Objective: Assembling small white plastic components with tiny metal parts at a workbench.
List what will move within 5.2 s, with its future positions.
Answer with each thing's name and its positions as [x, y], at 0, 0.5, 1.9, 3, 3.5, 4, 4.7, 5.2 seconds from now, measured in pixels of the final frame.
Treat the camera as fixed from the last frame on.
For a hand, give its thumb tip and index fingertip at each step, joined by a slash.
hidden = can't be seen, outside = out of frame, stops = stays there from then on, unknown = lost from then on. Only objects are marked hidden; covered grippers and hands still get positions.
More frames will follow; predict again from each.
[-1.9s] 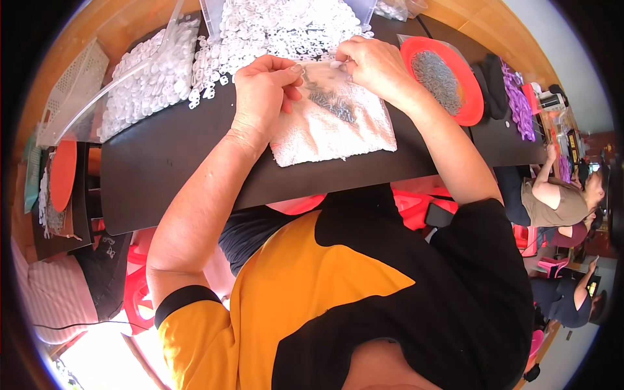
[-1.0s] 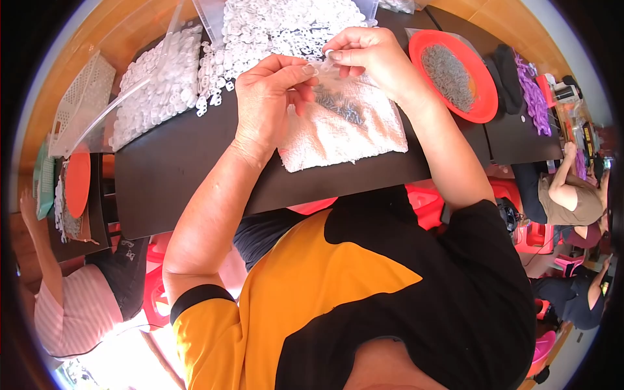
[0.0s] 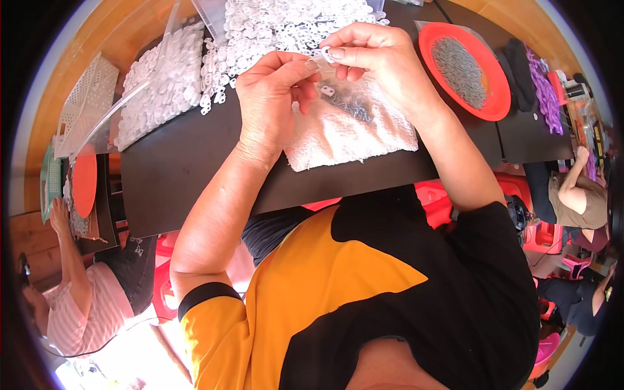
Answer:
small white plastic clip half: [315, 61] [317, 61] [329, 74] [328, 90] [321, 77] [294, 61] hidden hidden
small white plastic clip half: [328, 54] [319, 57] [329, 72] [328, 89] [321, 76] [294, 60] hidden hidden
left hand: [307, 62]/[309, 64] [313, 64]/[313, 65] [332, 86]/[325, 64] [347, 108]/[326, 83] [336, 91]/[321, 75] [300, 69]/[285, 53] [322, 89]/[314, 76] [317, 83]/[314, 81]
right hand: [334, 52]/[325, 50] [328, 57]/[319, 55] [337, 66]/[339, 71] [334, 82]/[339, 98] [330, 72]/[337, 91] [333, 57]/[333, 68] [364, 34]/[365, 34] [352, 69]/[352, 68]

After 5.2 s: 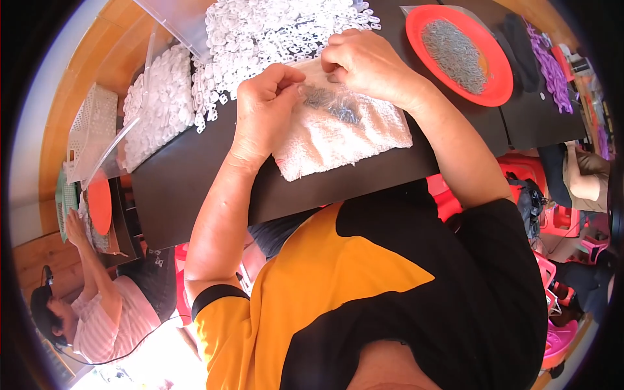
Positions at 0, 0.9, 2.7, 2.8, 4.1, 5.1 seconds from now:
small white plastic clip half: hidden [304, 85] [291, 77] [294, 78] hidden hidden
left hand: [302, 89]/[300, 87] [296, 81]/[303, 86] [287, 75]/[289, 76] [288, 74]/[292, 76] [238, 42]/[236, 39] [237, 58]/[236, 56]
right hand: [338, 69]/[337, 68] [323, 85]/[319, 79] [318, 65]/[315, 61] [317, 65]/[314, 61] [312, 18]/[309, 16] [294, 41]/[299, 34]

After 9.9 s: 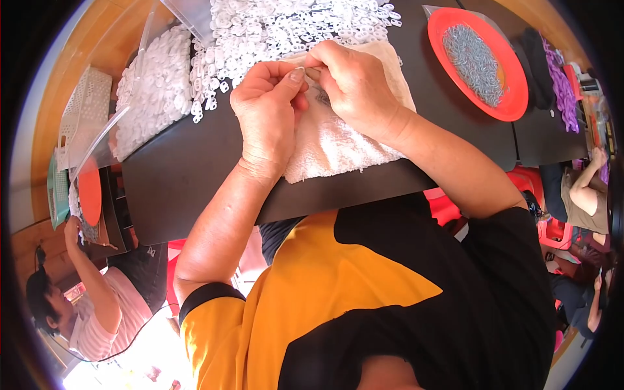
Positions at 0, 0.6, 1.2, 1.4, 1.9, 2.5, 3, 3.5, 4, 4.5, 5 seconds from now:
small white plastic clip half: [300, 71] [307, 72] hidden hidden hidden [298, 60] [323, 47] [329, 50] [323, 51] [327, 50] [329, 49]
small white plastic clip half: hidden hidden hidden hidden hidden [327, 39] [336, 31] [334, 37] [332, 40] stops
left hand: [299, 71]/[298, 74] [307, 72]/[307, 76] [318, 80]/[316, 79] [320, 81]/[318, 80] [296, 62]/[296, 61] [290, 62]/[289, 60] [314, 48]/[315, 47] [319, 48]/[317, 49] [315, 53]/[313, 54] [320, 55]/[317, 54] [334, 56]/[319, 47]
right hand: [318, 77]/[314, 69] [327, 61]/[321, 52] [266, 37]/[255, 38] [268, 35]/[255, 38] [264, 35]/[260, 29] [331, 39]/[320, 35] [345, 32]/[334, 27] [344, 36]/[336, 29] [341, 40]/[333, 33] [342, 43]/[328, 38] [345, 39]/[335, 31]

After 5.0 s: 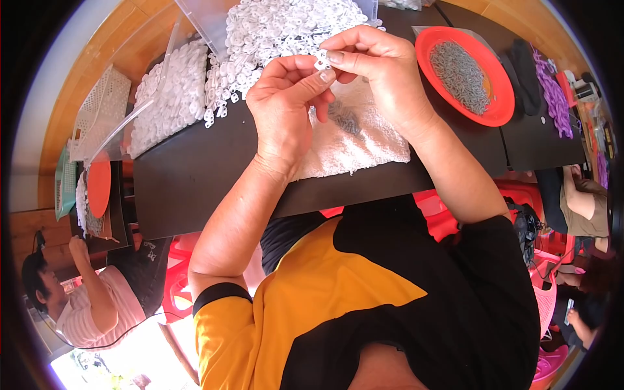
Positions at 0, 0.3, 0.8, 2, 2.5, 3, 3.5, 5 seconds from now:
small white plastic clip half: [322, 64] [328, 71] [327, 69] [322, 68] [325, 71] [327, 80] [323, 82] [316, 82]
small white plastic clip half: [322, 58] [326, 61] [326, 68] [324, 64] [325, 67] [327, 76] [323, 80] [316, 80]
left hand: [326, 70]/[314, 63] [340, 79]/[319, 49] [329, 77]/[321, 63] [315, 75]/[307, 61] [335, 78]/[326, 57] [340, 92]/[328, 65] [339, 94]/[323, 72] [324, 90]/[316, 74]
right hand: [334, 55]/[327, 48] [339, 58]/[331, 51] [339, 61]/[330, 46] [339, 58]/[332, 45] [339, 54]/[333, 40] [339, 62]/[328, 50] [330, 69]/[334, 86] [325, 68]/[323, 83]

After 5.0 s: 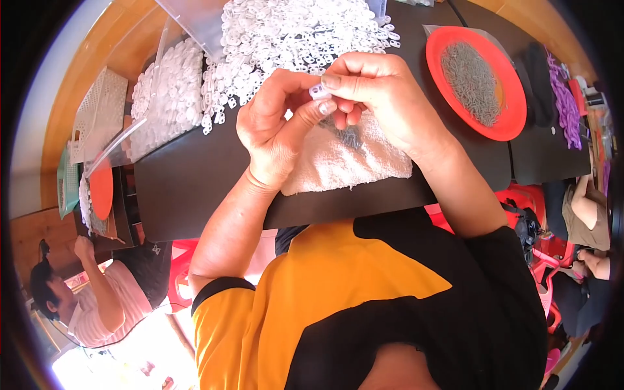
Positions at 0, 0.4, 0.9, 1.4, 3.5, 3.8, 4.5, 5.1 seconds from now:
small white plastic clip half: [319, 93] [164, 55] hidden hidden hidden hidden hidden hidden
small white plastic clip half: [319, 91] [164, 54] hidden hidden hidden hidden hidden hidden
tiny metal spring: hidden hidden hidden hidden [317, 82] [314, 83] [310, 93] [317, 82]
left hand: [328, 101]/[319, 84] [168, 60]/[155, 55] [220, 86]/[213, 78] [245, 91]/[238, 89] [309, 82]/[317, 93] [304, 81]/[316, 92] [287, 132]/[286, 128] [317, 85]/[322, 84]
right hand: [328, 78]/[327, 94] [343, 57]/[345, 59] [348, 59]/[349, 59] [346, 74]/[334, 74] [327, 82]/[328, 80] [324, 83]/[319, 78] [323, 92]/[323, 89] [325, 84]/[326, 86]

